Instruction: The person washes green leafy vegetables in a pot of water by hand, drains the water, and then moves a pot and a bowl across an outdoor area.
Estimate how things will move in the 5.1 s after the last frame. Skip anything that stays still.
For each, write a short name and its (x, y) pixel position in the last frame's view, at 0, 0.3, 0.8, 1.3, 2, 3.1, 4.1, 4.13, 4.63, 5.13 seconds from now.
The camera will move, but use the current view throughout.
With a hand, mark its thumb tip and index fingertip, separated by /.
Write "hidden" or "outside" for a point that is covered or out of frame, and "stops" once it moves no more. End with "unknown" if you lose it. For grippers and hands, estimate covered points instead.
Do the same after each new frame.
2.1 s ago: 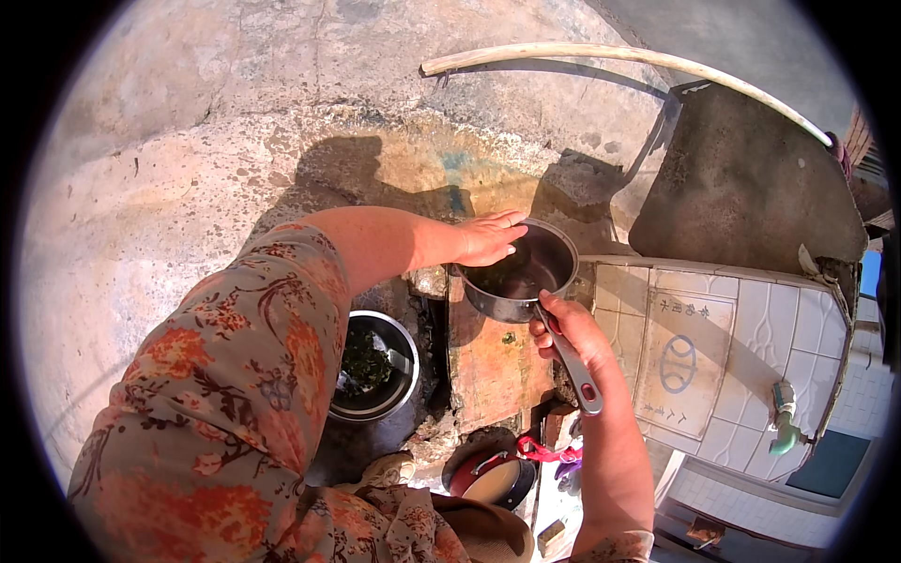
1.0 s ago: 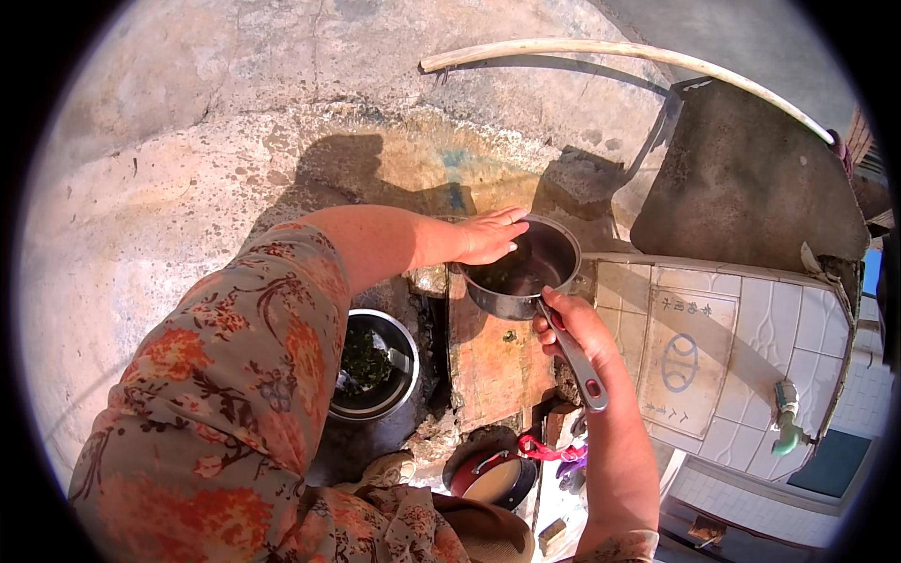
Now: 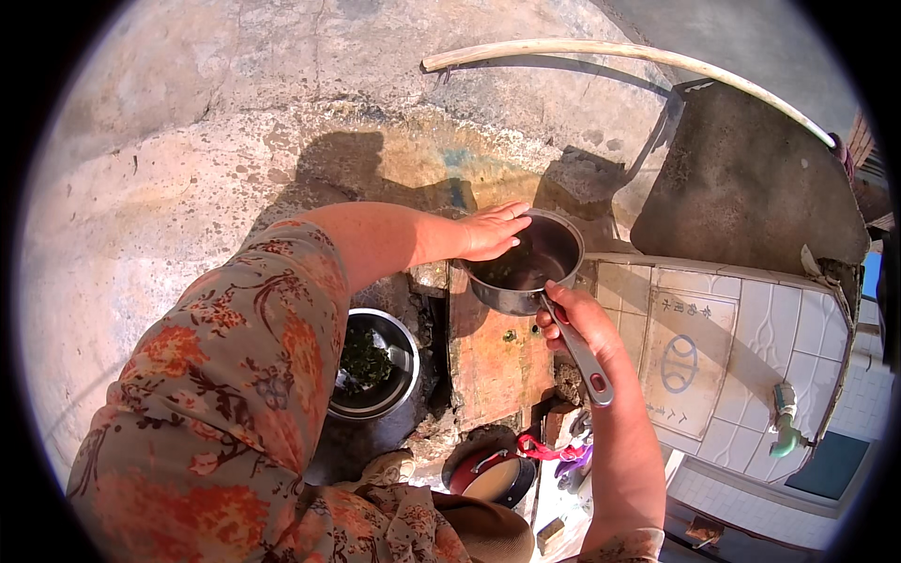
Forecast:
metal saucepan with long handle: (525, 260) (528, 259) (530, 256) (530, 255) (532, 251) stops
right hand: (548, 282)/(547, 304) (551, 281)/(551, 304) (554, 277)/(554, 302) (554, 274)/(554, 300) (557, 270)/(559, 295) stops

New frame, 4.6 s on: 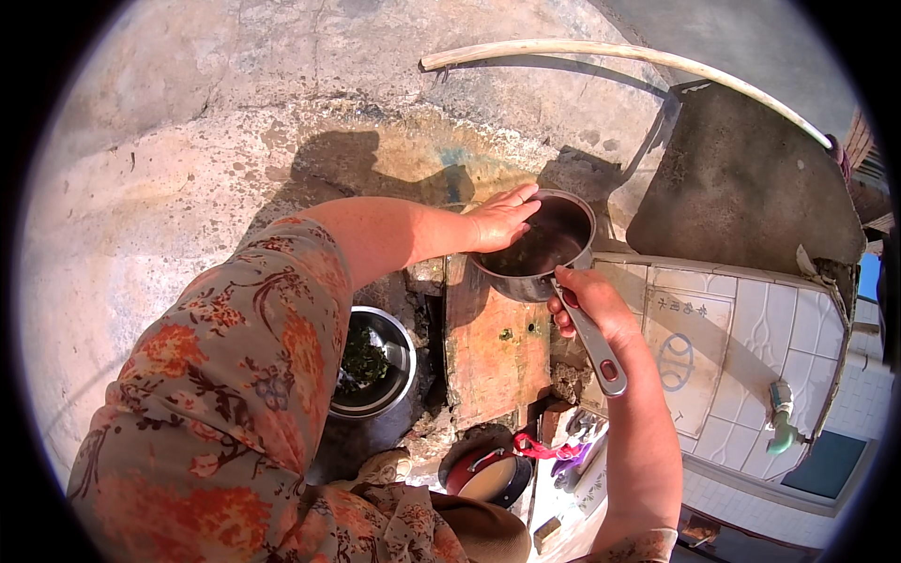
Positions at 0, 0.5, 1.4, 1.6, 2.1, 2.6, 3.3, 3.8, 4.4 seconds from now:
metal saucepan with long handle: (534, 243) (532, 243) (531, 241) (531, 241) (523, 269) (502, 273) (500, 277) (504, 283) (500, 286)
bunch of chopped green leaves: (510, 255) (510, 256) (509, 254) (508, 253) (495, 260) (460, 278) (457, 284) (482, 274) (474, 267)

